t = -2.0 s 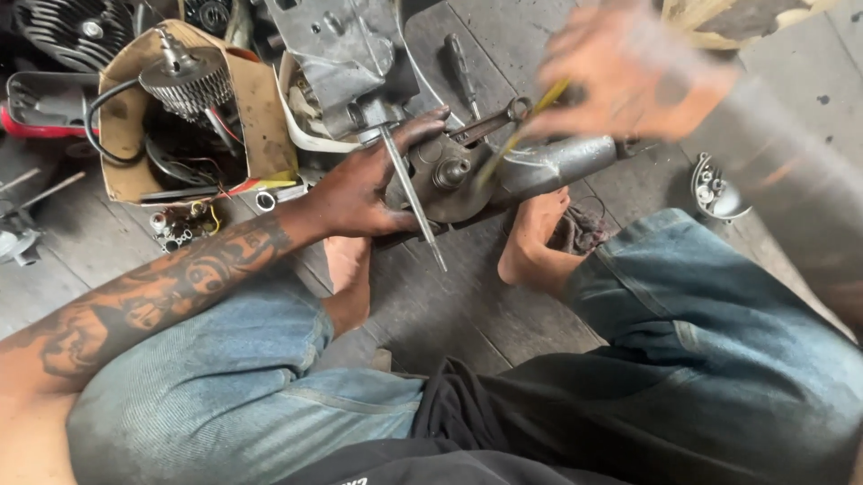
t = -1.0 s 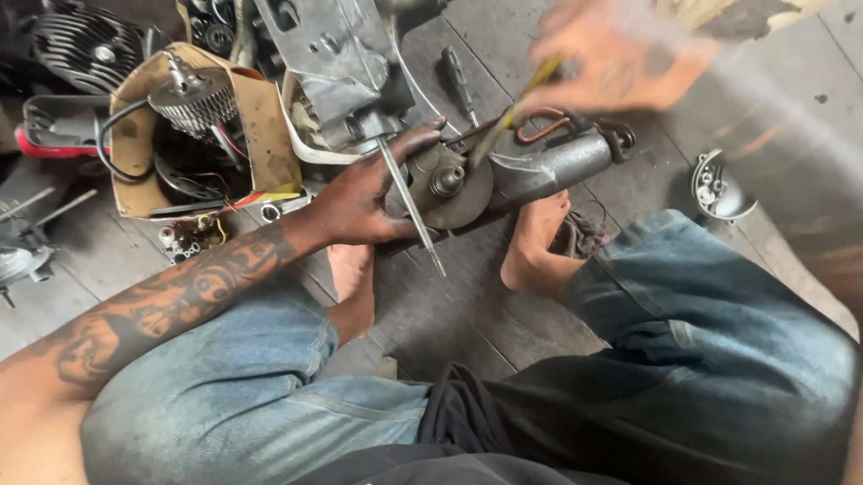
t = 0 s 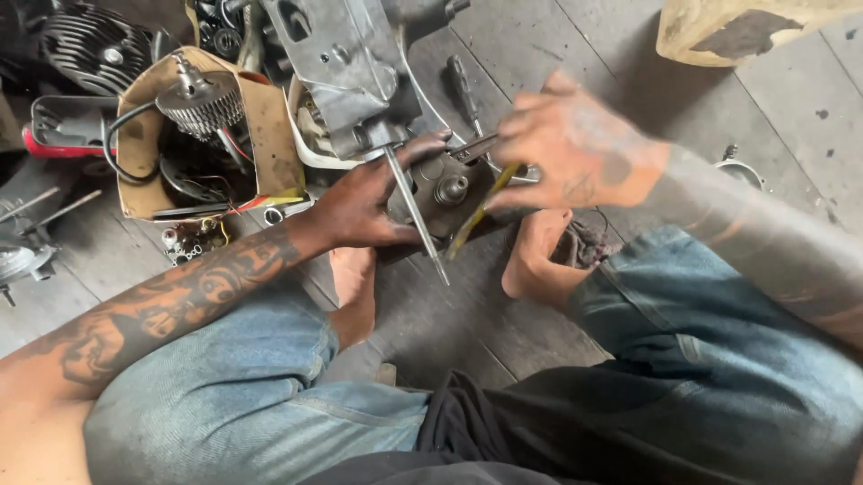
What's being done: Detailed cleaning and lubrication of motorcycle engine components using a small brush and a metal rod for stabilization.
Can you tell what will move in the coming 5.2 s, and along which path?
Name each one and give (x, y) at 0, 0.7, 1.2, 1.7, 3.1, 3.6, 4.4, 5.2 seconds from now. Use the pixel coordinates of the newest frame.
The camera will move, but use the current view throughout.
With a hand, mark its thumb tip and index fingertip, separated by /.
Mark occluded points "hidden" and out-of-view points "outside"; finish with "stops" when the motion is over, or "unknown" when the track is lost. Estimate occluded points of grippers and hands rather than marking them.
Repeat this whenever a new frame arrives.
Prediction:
yellow-handled wire brush: (485, 205) (504, 169) (527, 120) (519, 150) (525, 295) (567, 198) (501, 215) (496, 208)
right hand: (500, 187)/(523, 154) (515, 172)/(548, 143) (529, 137)/(549, 121) (530, 156)/(560, 130) (540, 300)/(530, 268) (574, 198)/(599, 171) (523, 192)/(546, 161) (528, 180)/(551, 151)

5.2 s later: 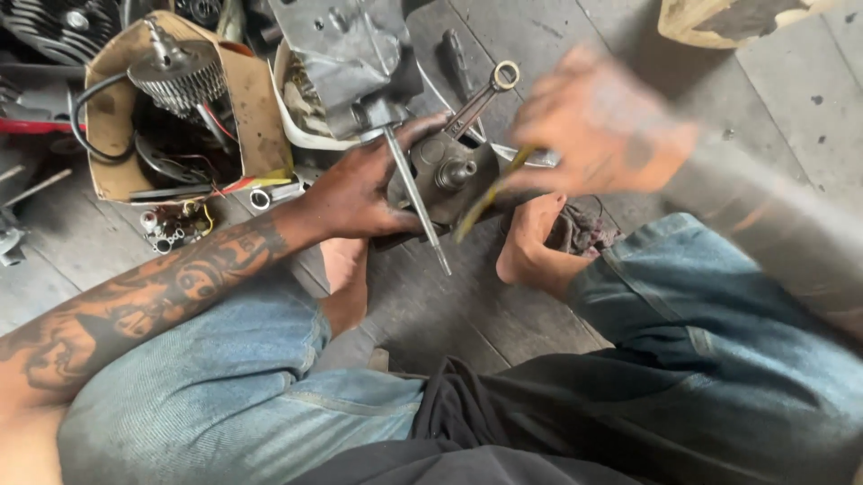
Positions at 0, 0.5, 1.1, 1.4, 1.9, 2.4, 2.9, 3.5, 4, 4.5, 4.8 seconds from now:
yellow-handled wire brush: (494, 191) (504, 155) (502, 151) (518, 105) (498, 151) (495, 182) (497, 186) (515, 155) (505, 162) (491, 184) (508, 163)
left hand: (430, 230)/(441, 120) (426, 229)/(437, 117) (430, 229)/(437, 114) (427, 228)/(437, 112) (425, 230)/(436, 116) (426, 228)/(438, 117) (435, 227)/(433, 120) (421, 227)/(437, 122) (431, 225)/(431, 134) (442, 226)/(431, 134) (420, 232)/(438, 132)
right hand: (528, 161)/(552, 131) (524, 139)/(550, 105) (521, 139)/(552, 110) (526, 119)/(541, 92) (517, 140)/(536, 121) (518, 161)/(545, 136) (521, 166)/(546, 136) (543, 149)/(549, 117) (525, 156)/(555, 131) (516, 166)/(543, 140) (529, 158)/(558, 136)

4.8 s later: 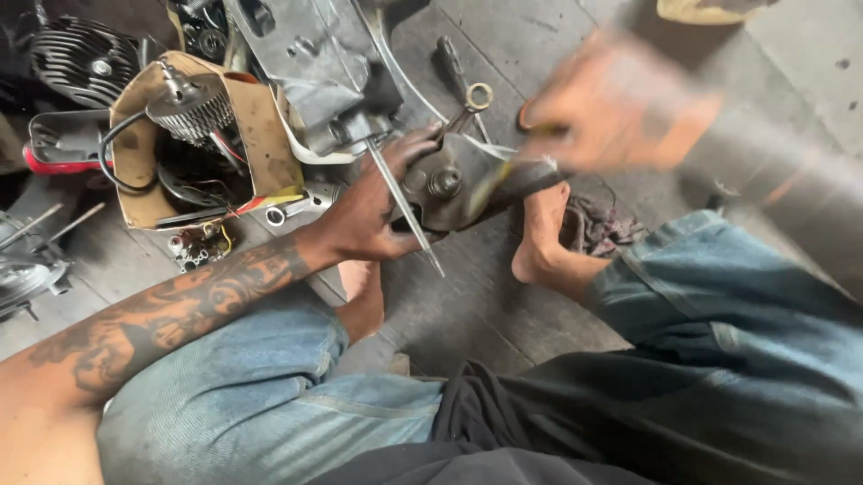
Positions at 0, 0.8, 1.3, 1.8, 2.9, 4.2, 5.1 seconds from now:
yellow-handled wire brush: (508, 166) (501, 166) (490, 188) (494, 180) (488, 189) (515, 138) (521, 134)
left hand: (428, 239)/(437, 142) (428, 235)/(437, 142) (426, 235)/(436, 144) (428, 236)/(435, 144) (430, 236)/(427, 126) (426, 241)/(412, 133) (442, 238)/(410, 140)
right hand: (528, 160)/(556, 136) (520, 162)/(546, 143) (517, 165)/(538, 138) (517, 160)/(552, 134) (515, 169)/(541, 140) (529, 145)/(543, 125) (536, 136)/(561, 113)

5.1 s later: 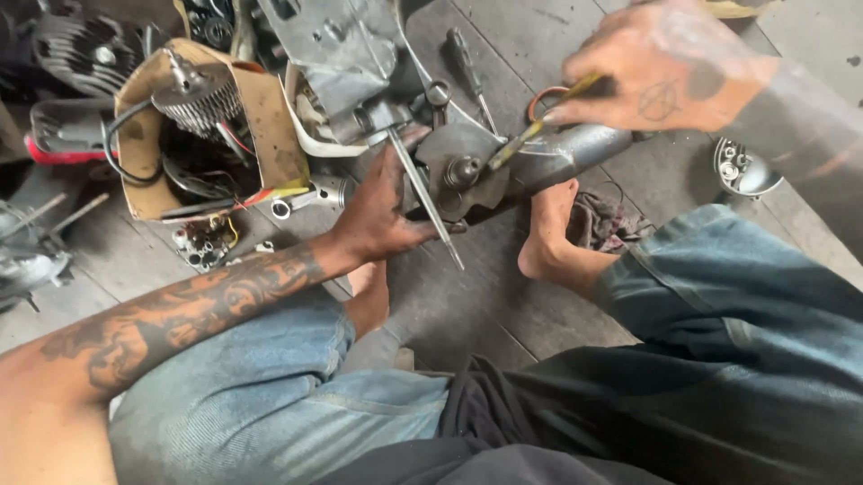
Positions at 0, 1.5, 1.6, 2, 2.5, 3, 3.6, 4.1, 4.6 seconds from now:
yellow-handled wire brush: (538, 125) (514, 149) (513, 161) (544, 149) (518, 149) (510, 147) (497, 172) (515, 154) (534, 122)
right hand: (554, 128)/(580, 105) (533, 152)/(568, 128) (532, 158)/(558, 132) (564, 156)/(598, 129) (536, 145)/(565, 122) (530, 144)/(555, 122) (522, 164)/(556, 134) (537, 142)/(581, 116) (549, 125)/(566, 104)

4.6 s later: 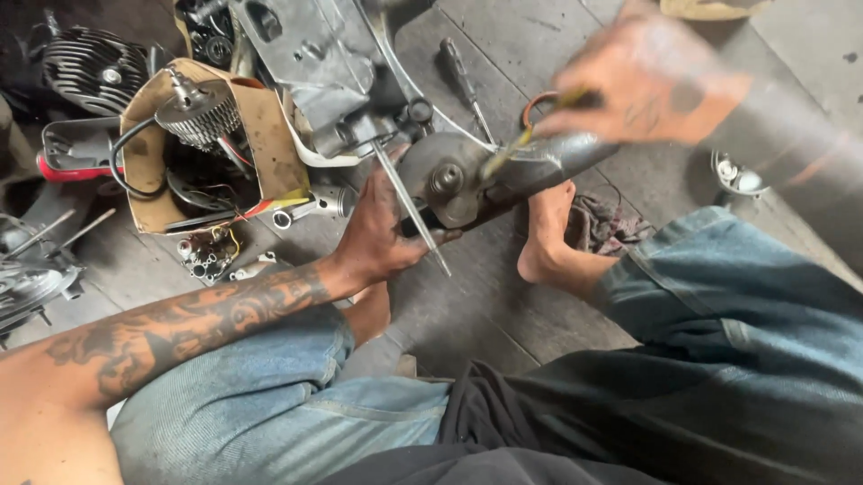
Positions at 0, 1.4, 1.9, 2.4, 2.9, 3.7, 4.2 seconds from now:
yellow-handled wire brush: (526, 135) (522, 129) (520, 120) (524, 111) (518, 115) (520, 134) (509, 155)
right hand: (541, 138)/(558, 116) (536, 129)/(559, 114) (538, 121)/(569, 109) (540, 117)/(560, 106) (530, 127)/(557, 102) (537, 132)/(573, 112) (535, 139)/(567, 113)

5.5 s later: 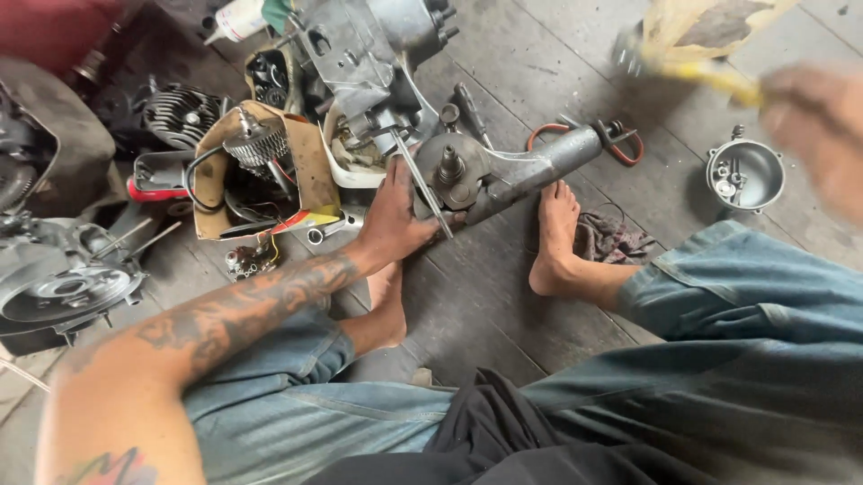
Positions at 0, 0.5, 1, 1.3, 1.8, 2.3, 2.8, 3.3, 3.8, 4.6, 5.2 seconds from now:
yellow-handled wire brush: (708, 77) (563, 238) (528, 213) (508, 217) (482, 181) (495, 211) (480, 160) (501, 191) (495, 171) (501, 191) (493, 206)
left hand: (464, 224)/(420, 137) (475, 200)/(413, 149) (485, 181)/(411, 147) (489, 201)/(411, 155) (470, 212)/(420, 167) (464, 215)/(419, 160) (470, 208)/(425, 161) (475, 213)/(425, 162) (488, 216)/(430, 162) (500, 218)/(426, 157) (493, 208)/(420, 150)
right hand: (773, 118)/(756, 102) (594, 281)/(580, 249) (551, 258)/(540, 219) (536, 264)/(519, 231) (511, 226)/(491, 185) (517, 272)/(507, 220) (506, 229)/(493, 177) (523, 260)/(516, 203) (522, 238)/(511, 187) (526, 250)/(508, 198) (518, 269)/(503, 214)

